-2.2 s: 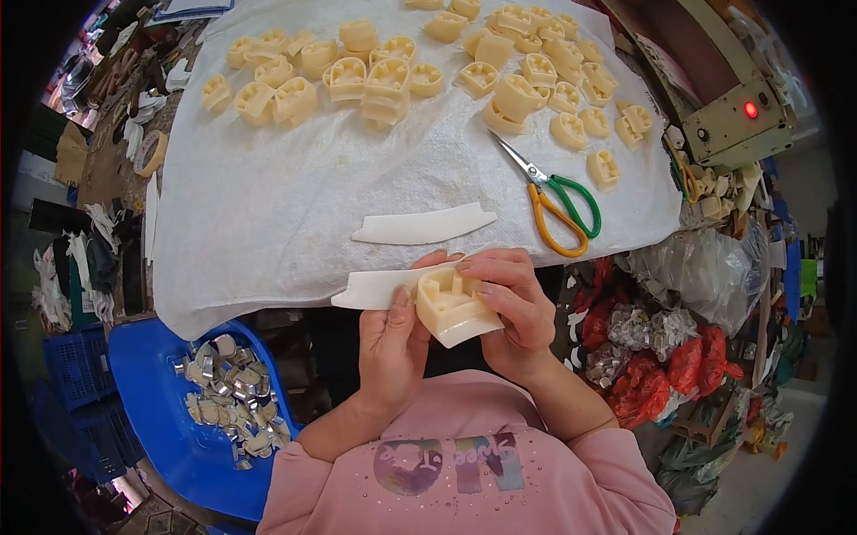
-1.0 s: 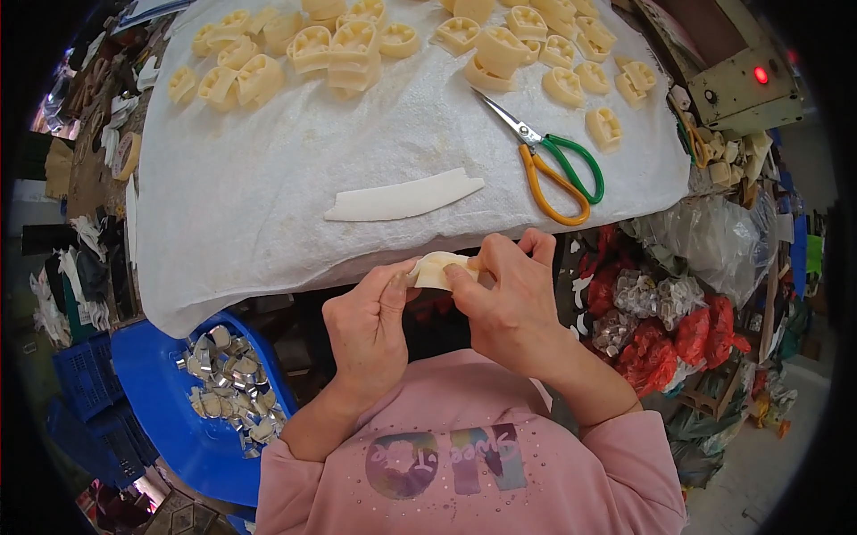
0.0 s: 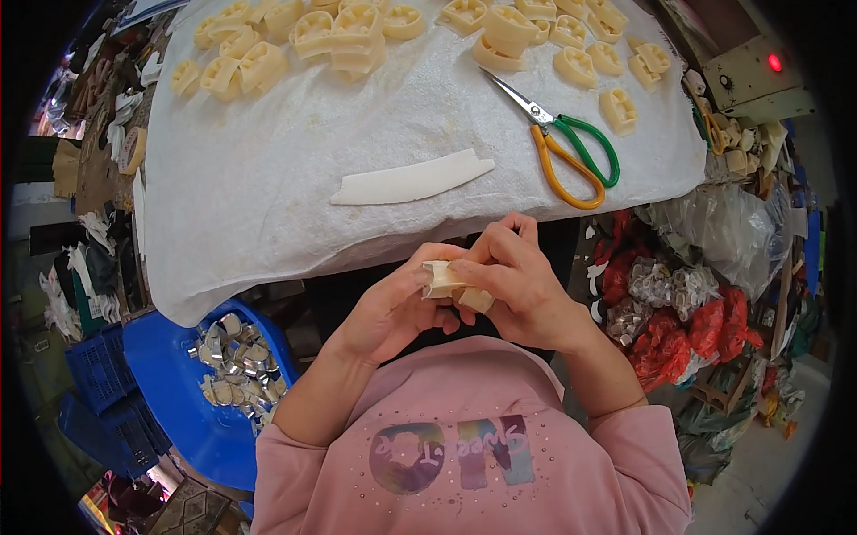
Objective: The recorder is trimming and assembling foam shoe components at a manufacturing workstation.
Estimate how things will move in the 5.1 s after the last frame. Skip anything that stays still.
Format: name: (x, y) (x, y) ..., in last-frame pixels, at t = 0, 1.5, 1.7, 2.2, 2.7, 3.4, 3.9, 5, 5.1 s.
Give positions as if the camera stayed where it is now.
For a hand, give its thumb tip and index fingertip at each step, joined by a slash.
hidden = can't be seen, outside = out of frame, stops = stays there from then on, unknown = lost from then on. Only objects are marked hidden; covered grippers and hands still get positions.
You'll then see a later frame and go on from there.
cream plastic heel block: (455, 285) (469, 298) (468, 290) (416, 251) (473, 281) (462, 264) (457, 270) (491, 292) (478, 277)
white and silver strip: (433, 274) (455, 312) (452, 288) (444, 219) (487, 258) (456, 242) (452, 248) (491, 326) (495, 261)
left hand: (422, 264)/(467, 257) (457, 290)/(437, 297) (459, 300)/(443, 279) (422, 281)/(414, 280) (460, 309)/(463, 310) (445, 284)/(445, 284) (445, 298)/(454, 304) (476, 280)/(468, 265) (468, 270)/(460, 258)
right hand: (473, 297)/(447, 275) (484, 296)/(460, 282) (473, 293)/(458, 278) (497, 303)/(531, 239) (534, 272)/(509, 253) (500, 267)/(481, 230) (472, 286)/(456, 209) (498, 252)/(493, 257) (510, 243)/(487, 242)

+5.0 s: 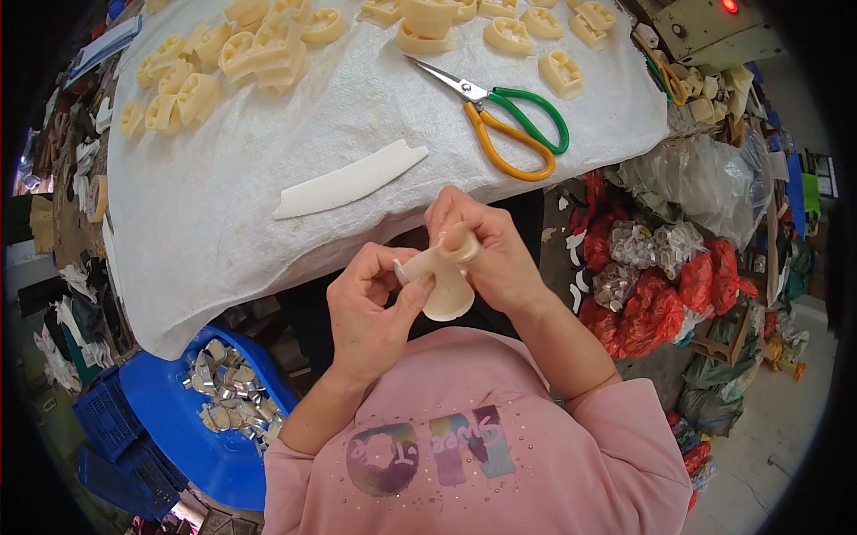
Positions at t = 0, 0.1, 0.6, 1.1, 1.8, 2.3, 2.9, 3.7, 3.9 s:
cream plastic heel block: (441, 284) (427, 270) (438, 283) (421, 273) (434, 264) (404, 287) (416, 298) (384, 273) (393, 275)
white and silver strip: (446, 318) (442, 251) (406, 272) (439, 254) (403, 250) (376, 264) (402, 265) (388, 237) (382, 235)
left hand: (425, 273)/(416, 260) (415, 265)/(406, 254) (424, 274)/(416, 265) (412, 266)/(404, 258) (369, 299)/(376, 202) (369, 262)/(395, 218) (350, 251)/(397, 207) (335, 248)/(372, 223) (346, 238)/(375, 230)
right hand: (437, 242)/(438, 248) (449, 230)/(430, 233) (440, 251)/(434, 248) (485, 199)/(457, 186) (444, 292)/(443, 196) (418, 318)/(405, 227) (408, 239)/(383, 250) (420, 270)/(384, 223) (405, 283)/(377, 237)

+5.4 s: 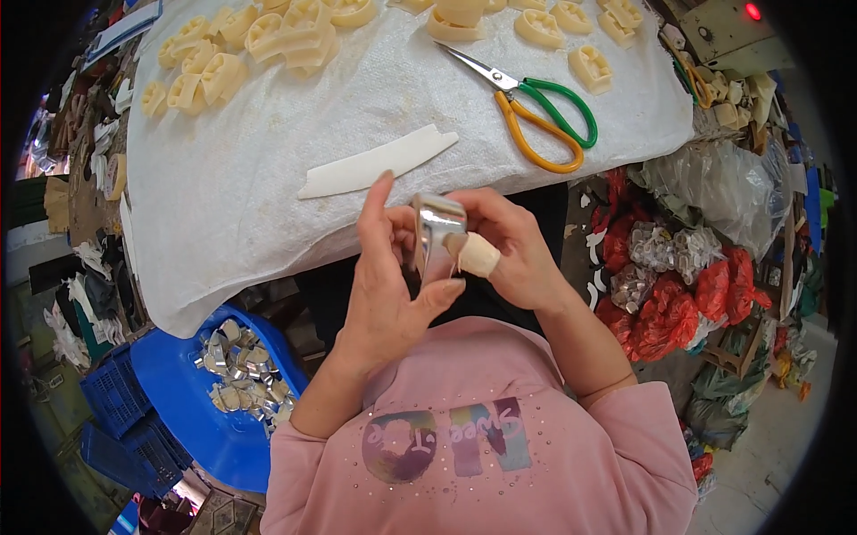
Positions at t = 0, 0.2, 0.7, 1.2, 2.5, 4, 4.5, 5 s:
cream plastic heel block: (438, 238) (423, 245) (439, 256) (442, 242) (366, 228) (390, 245) (376, 241) (388, 251)
white and silver strip: (437, 217) (435, 273) (442, 286) (438, 201) (326, 237) (365, 273) (341, 261) (350, 262)
scissors with green and orange handles: (513, 91) (513, 91) (513, 91) (513, 91) (519, 91) (490, 282) (528, 280) (536, 274)
left hand: (457, 284)/(375, 179) (431, 275)/(401, 211) (450, 275)/(422, 222) (453, 257)/(422, 212) (375, 268)/(352, 187) (408, 273)/(380, 210) (395, 276)/(366, 204) (404, 289)/(387, 215)
right hand: (432, 254)/(426, 222) (466, 226)/(443, 202) (451, 214)/(439, 215) (464, 204)/(442, 193) (570, 139)/(554, 93) (490, 326)/(473, 289) (528, 323)/(522, 257) (551, 295)/(534, 250)

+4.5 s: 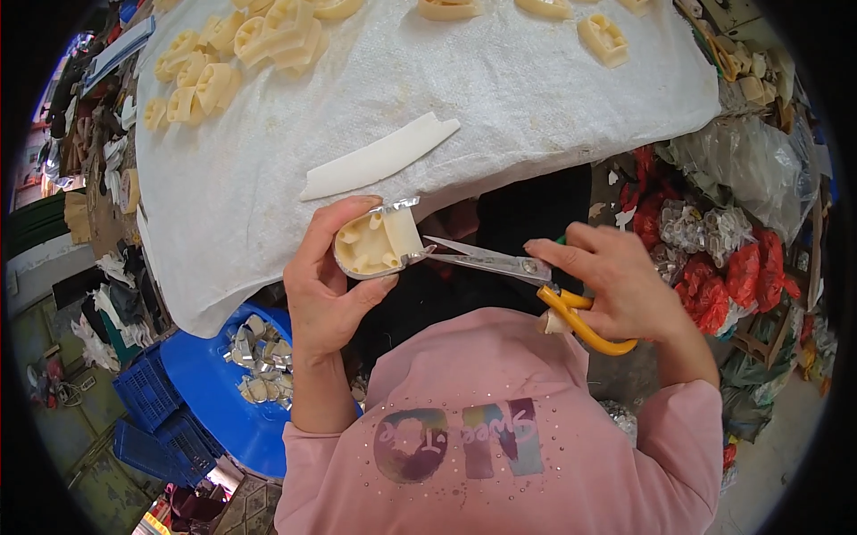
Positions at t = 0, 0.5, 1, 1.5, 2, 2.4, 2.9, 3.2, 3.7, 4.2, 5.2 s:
cream plastic heel block: (376, 242) (390, 251) (397, 253) (400, 229) (498, 130) (496, 131) (491, 131) (487, 130) (490, 131) (490, 126) (493, 123)
white and silver strip: (341, 265) (350, 265) (357, 267) (359, 248) (493, 153) (488, 155) (478, 154) (475, 152) (476, 154) (473, 148) (471, 148)
scissors with green and orange handles: (541, 277) (548, 272) (553, 272) (591, 201) (673, 139) (718, 131) (651, 108) (648, 64) (623, 50) (613, 58) (687, 110)
left hand: (397, 277)/(364, 203) (408, 290)/(386, 213) (415, 292)/(396, 213) (420, 270)/(396, 192) (489, 158)/(496, 93) (478, 161)/(495, 97) (480, 160)/(500, 95) (475, 160)/(491, 96) (476, 161)/(491, 98) (481, 163)/(488, 96) (490, 161)/(490, 92)
right hand: (543, 321)/(537, 249) (569, 291)/(549, 243) (577, 279)/(559, 243) (581, 240)/(592, 171) (678, 197)/(639, 118) (675, 151)/(661, 82) (615, 131)/(605, 69) (614, 88)/(610, 36) (596, 68)/(586, 25) (578, 79)/(571, 24) (664, 125)/(653, 71)

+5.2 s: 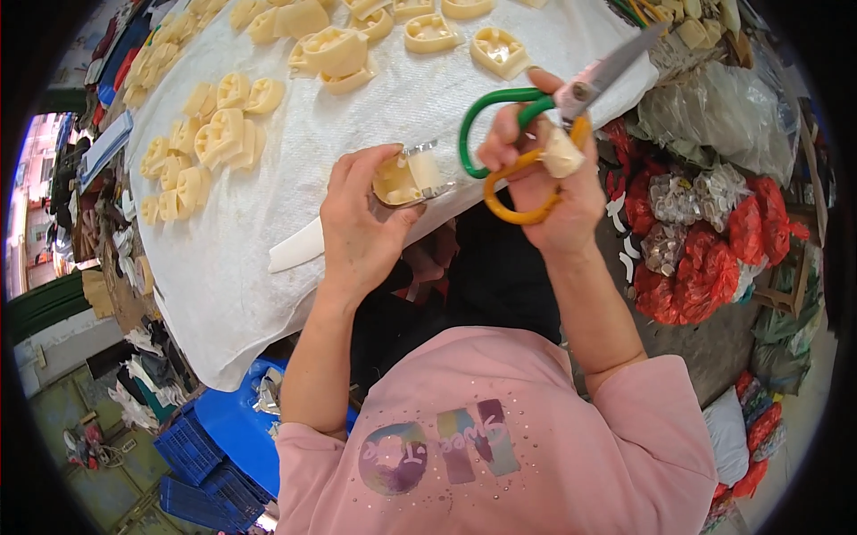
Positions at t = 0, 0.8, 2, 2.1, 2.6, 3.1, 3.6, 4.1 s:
cream plastic heel block: (407, 177) (272, 336) hidden hidden hidden hidden hidden hidden
white and silver strip: (392, 205) (283, 340) hidden hidden hidden hidden hidden hidden
scissors with green and orange handles: (566, 106) (419, 108) (394, 124) stops
white and silver strip: (300, 246) (300, 246) (287, 256) (287, 254) (304, 219) (417, 58) (348, 96) (286, 280)
white and silver strip: hidden hidden hidden hidden (306, 240) (319, 228) stops
left hand: (415, 210)/(395, 151) (293, 341)/(255, 325) (341, 281)/(324, 275) (341, 281)/(325, 275) (353, 273)/(341, 256) (347, 265)/(338, 249) (310, 297)/(283, 286) (315, 287)/(355, 254)
right hand: (549, 132)/(533, 74) (449, 155)/(424, 109) (349, 226)/(327, 229) (353, 224)/(330, 225) (346, 203)/(332, 202) (444, 63)/(440, 42) (386, 101)/(377, 91) (341, 278)/(315, 280)

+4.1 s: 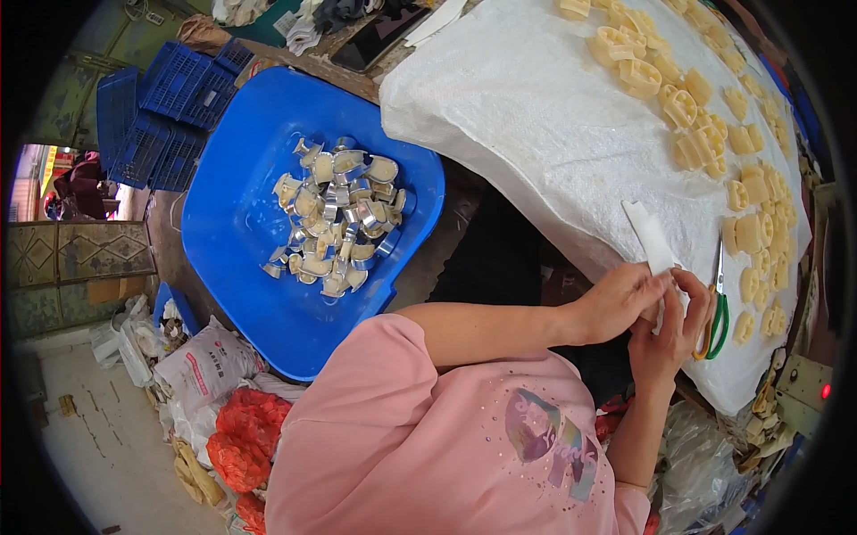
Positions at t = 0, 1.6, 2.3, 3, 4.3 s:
white and silver strip: (655, 246) (625, 248) (622, 254) (619, 251) (622, 267)
cream plastic heel block: (745, 328) hidden (738, 353) (714, 337) (672, 316)
left hand: (664, 283)/(664, 294) (654, 240)/(664, 246) (649, 245)/(658, 247) (643, 245)/(654, 242) (655, 277)/(666, 282)
right hand: (659, 295)/(666, 280) (726, 362)/(737, 356) (733, 363)/(746, 358) (708, 346)/(726, 331) (659, 325)/(695, 312)

